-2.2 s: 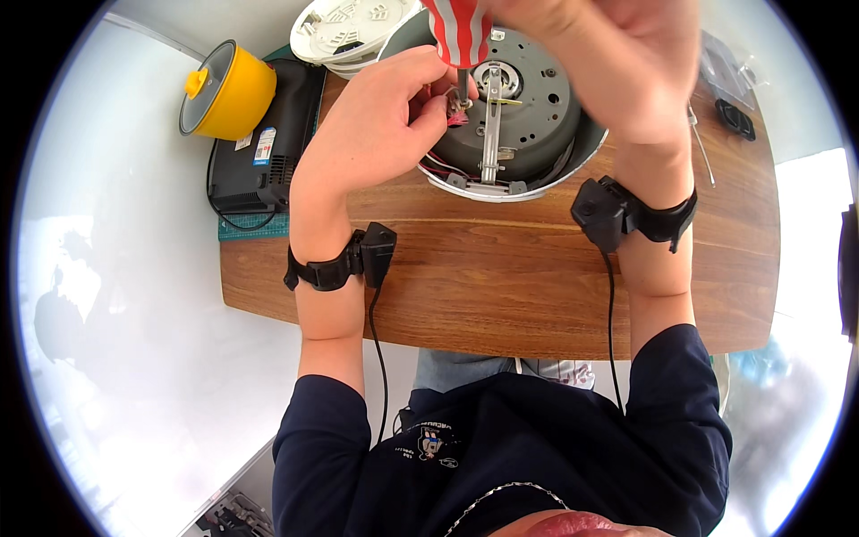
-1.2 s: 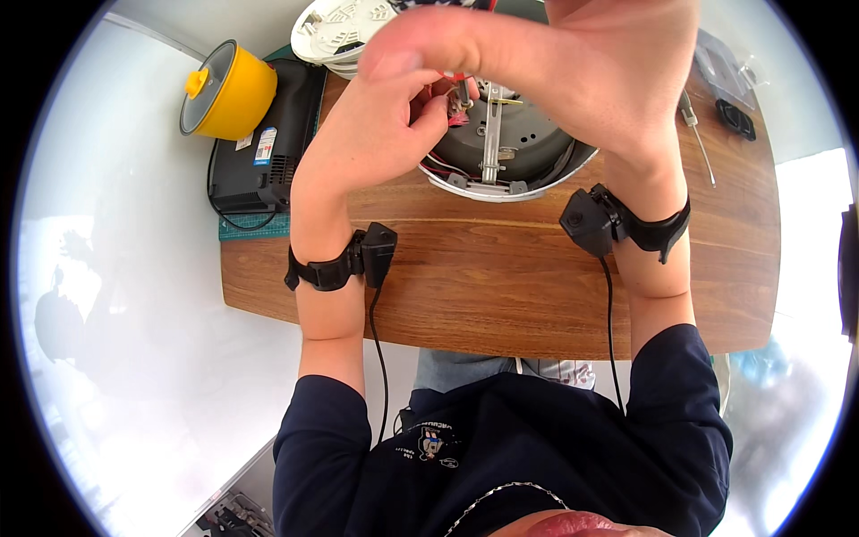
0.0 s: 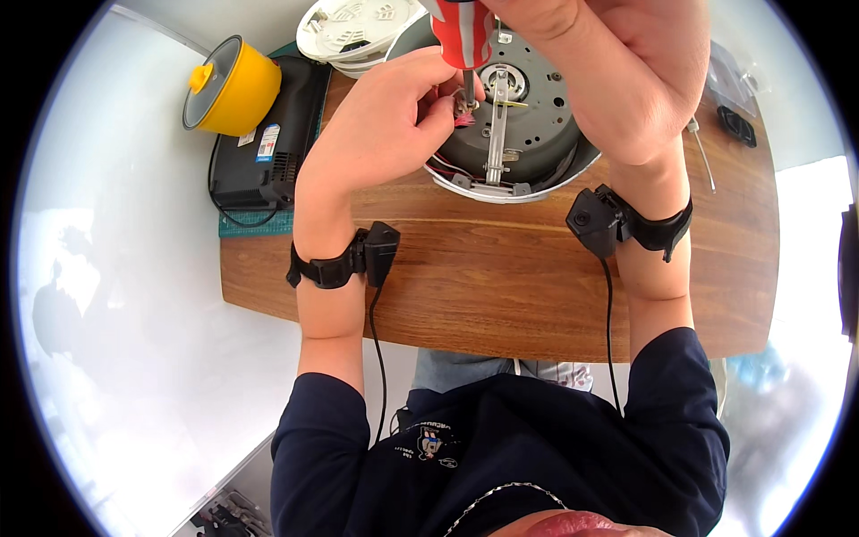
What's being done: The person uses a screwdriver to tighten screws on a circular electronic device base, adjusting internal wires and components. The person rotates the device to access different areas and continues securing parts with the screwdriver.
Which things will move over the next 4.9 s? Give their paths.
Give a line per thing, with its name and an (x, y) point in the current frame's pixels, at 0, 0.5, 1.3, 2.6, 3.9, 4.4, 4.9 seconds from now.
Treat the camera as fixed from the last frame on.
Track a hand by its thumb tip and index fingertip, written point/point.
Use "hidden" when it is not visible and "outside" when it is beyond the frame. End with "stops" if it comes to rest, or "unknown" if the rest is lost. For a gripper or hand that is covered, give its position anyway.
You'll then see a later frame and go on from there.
stars-and-stripes screwdriver: (463, 30) outside (436, 29) (474, 32) outside (500, 24) (456, 34)
left hand: (447, 100)/(468, 96) (479, 116)/(475, 101) (473, 119)/(474, 95) (463, 116)/(478, 93) (471, 94)/(469, 83) (460, 56)/(451, 38) (375, 38)/(391, 22)

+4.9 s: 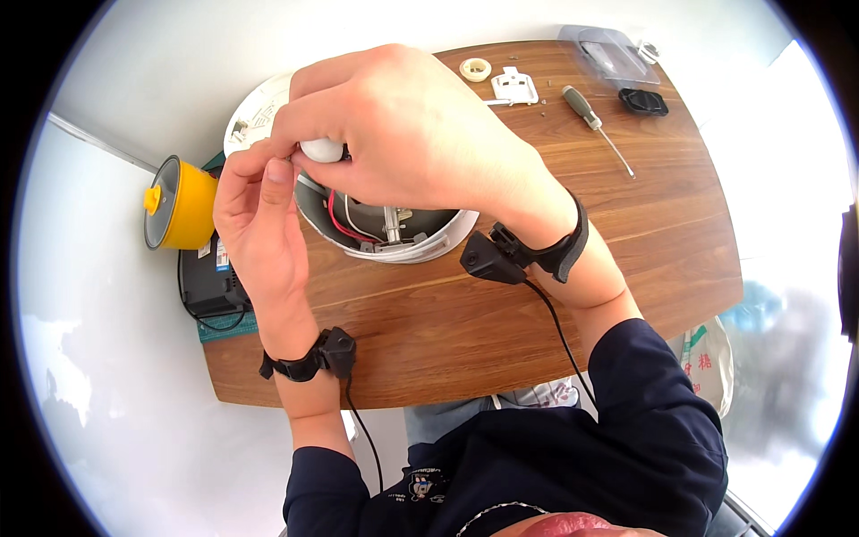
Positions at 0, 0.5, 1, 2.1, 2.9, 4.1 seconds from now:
stars-and-stripes screwdriver: (323, 148) (543, 80) (531, 110) (542, 166) (554, 163) (550, 167)
round rice cooker body: (392, 215) (392, 215) (392, 215) (392, 215) (392, 215) (391, 195)
left hand: (269, 167)/(279, 146) (265, 161)/(281, 150) (283, 163)/(295, 153) (368, 200)/(337, 176) (335, 217)/(336, 177) (395, 279)/(387, 260)
right hand: (318, 158)/(306, 149) (528, 83)/(526, 81) (531, 113)/(530, 111) (534, 173)/(527, 143) (548, 178)/(540, 145) (537, 176)/(533, 150)

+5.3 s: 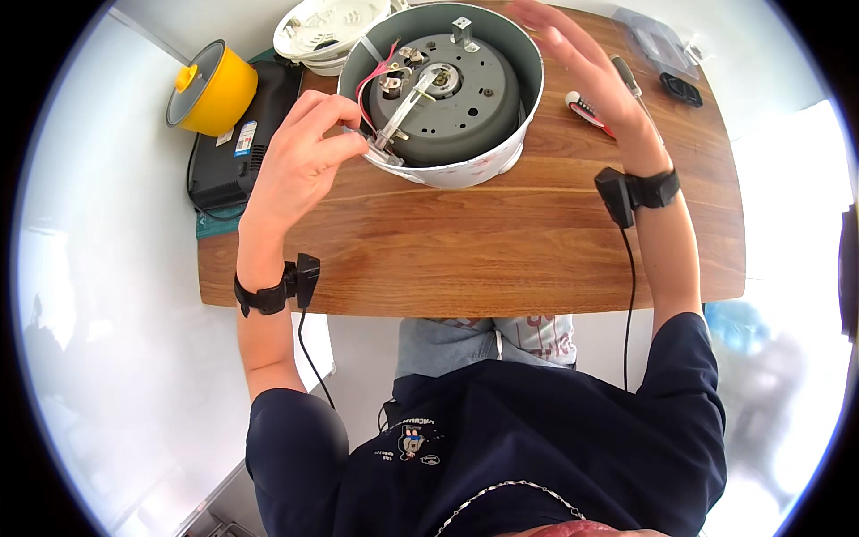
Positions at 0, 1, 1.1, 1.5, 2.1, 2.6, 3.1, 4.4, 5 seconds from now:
round rice cooker body: (442, 94) (469, 89) (469, 90) (468, 92) (464, 95) (457, 98) stops
left hand: (346, 147)/(355, 147) (412, 177)/(375, 83) (423, 171)/(379, 84) (414, 169)/(376, 83) (407, 171)/(370, 84) (397, 169)/(359, 84) (385, 163)/(341, 89) (395, 167)/(351, 85) (397, 170)/(350, 84)
right hand: (539, 36)/(518, 1) (560, 78)/(556, 41) (560, 81)/(557, 41) (559, 87)/(559, 40) (559, 93)/(555, 45) (553, 106)/(550, 49) (545, 105)/(542, 48) (556, 103)/(547, 54) (555, 105)/(545, 54)

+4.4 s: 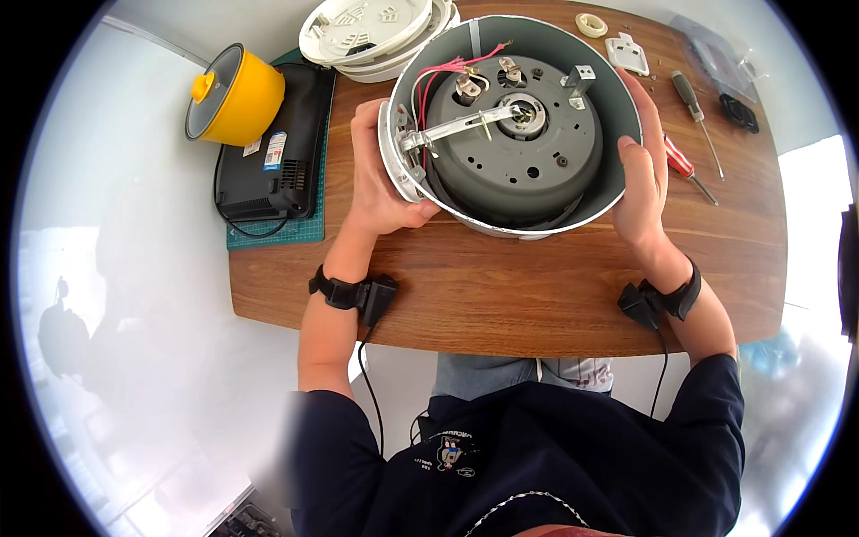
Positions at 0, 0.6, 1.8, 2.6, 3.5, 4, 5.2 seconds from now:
round rice cooker body: (514, 126) (513, 125) (507, 116) (507, 113) (501, 117) (501, 114) (522, 163)
left hand: (447, 206)/(392, 102) (450, 211)/(391, 101) (374, 159)/(388, 93) (356, 165)/(375, 86) (377, 159)/(377, 79) (393, 180)/(374, 81) (362, 121)/(441, 78)
right hand: (626, 140)/(617, 76) (625, 143)/(615, 76) (610, 143)/(624, 88) (610, 152)/(624, 83) (608, 156)/(612, 87) (615, 154)/(622, 83) unknown

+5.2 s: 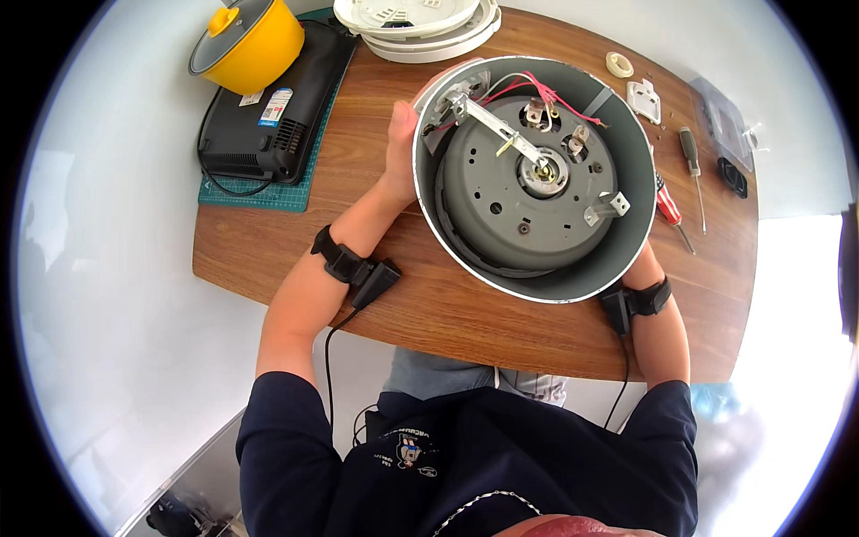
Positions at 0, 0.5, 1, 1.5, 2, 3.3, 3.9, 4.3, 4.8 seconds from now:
stars-and-stripes screwdriver: (668, 205) (668, 205) (668, 205) (668, 205) (668, 205) (668, 205) (659, 190) (723, 196) (604, 239)
round rice cooker body: (534, 177) (530, 182) (528, 183) (528, 184) (527, 185) (527, 183) (528, 183) (521, 177) (517, 172)
left hand: (392, 96)/(473, 75) (386, 90)/(470, 77) (396, 85)/(478, 89) (422, 92)/(477, 72) (417, 91)/(471, 64) (456, 57)/(498, 67) (455, 62)/(496, 64) (443, 61)/(488, 59) (425, 67)/(467, 62)

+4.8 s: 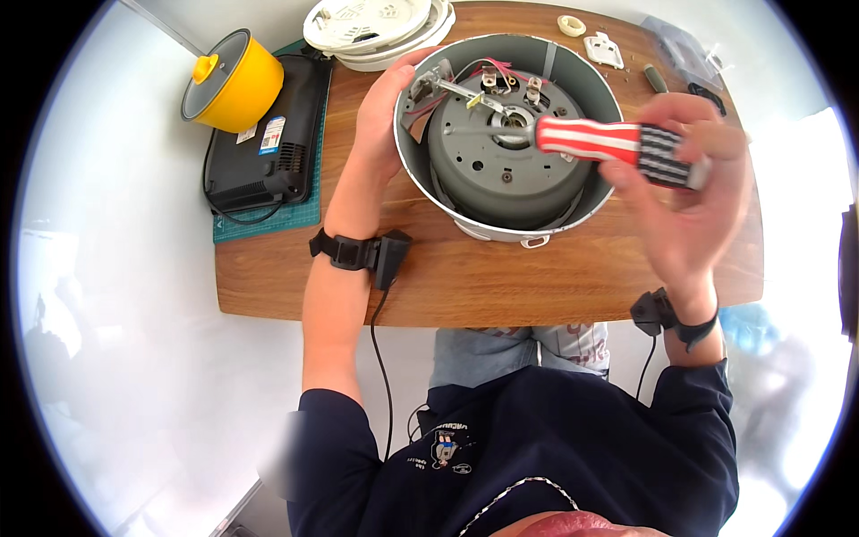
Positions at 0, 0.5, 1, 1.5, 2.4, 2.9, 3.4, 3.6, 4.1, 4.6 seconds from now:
stars-and-stripes screwdriver: (591, 140) (508, 133) (483, 135) (483, 135) (482, 137) (486, 139) (493, 140) (510, 138) (555, 136) (544, 133)
left hand: (403, 63)/(440, 52) (407, 67)/(446, 58) (411, 69)/(447, 60) (410, 68)/(447, 59) (408, 70)/(446, 59) (410, 69)/(446, 58) (415, 69)/(448, 57) (427, 59)/(456, 52) stops
right hand: (617, 160)/(666, 118) (530, 154)/(531, 125) (516, 158)/(517, 123) (510, 162)/(519, 125) (503, 165)/(521, 123) (513, 167)/(519, 124) (527, 162)/(523, 123) (533, 163)/(530, 126) (555, 174)/(552, 130) (547, 170)/(545, 127)

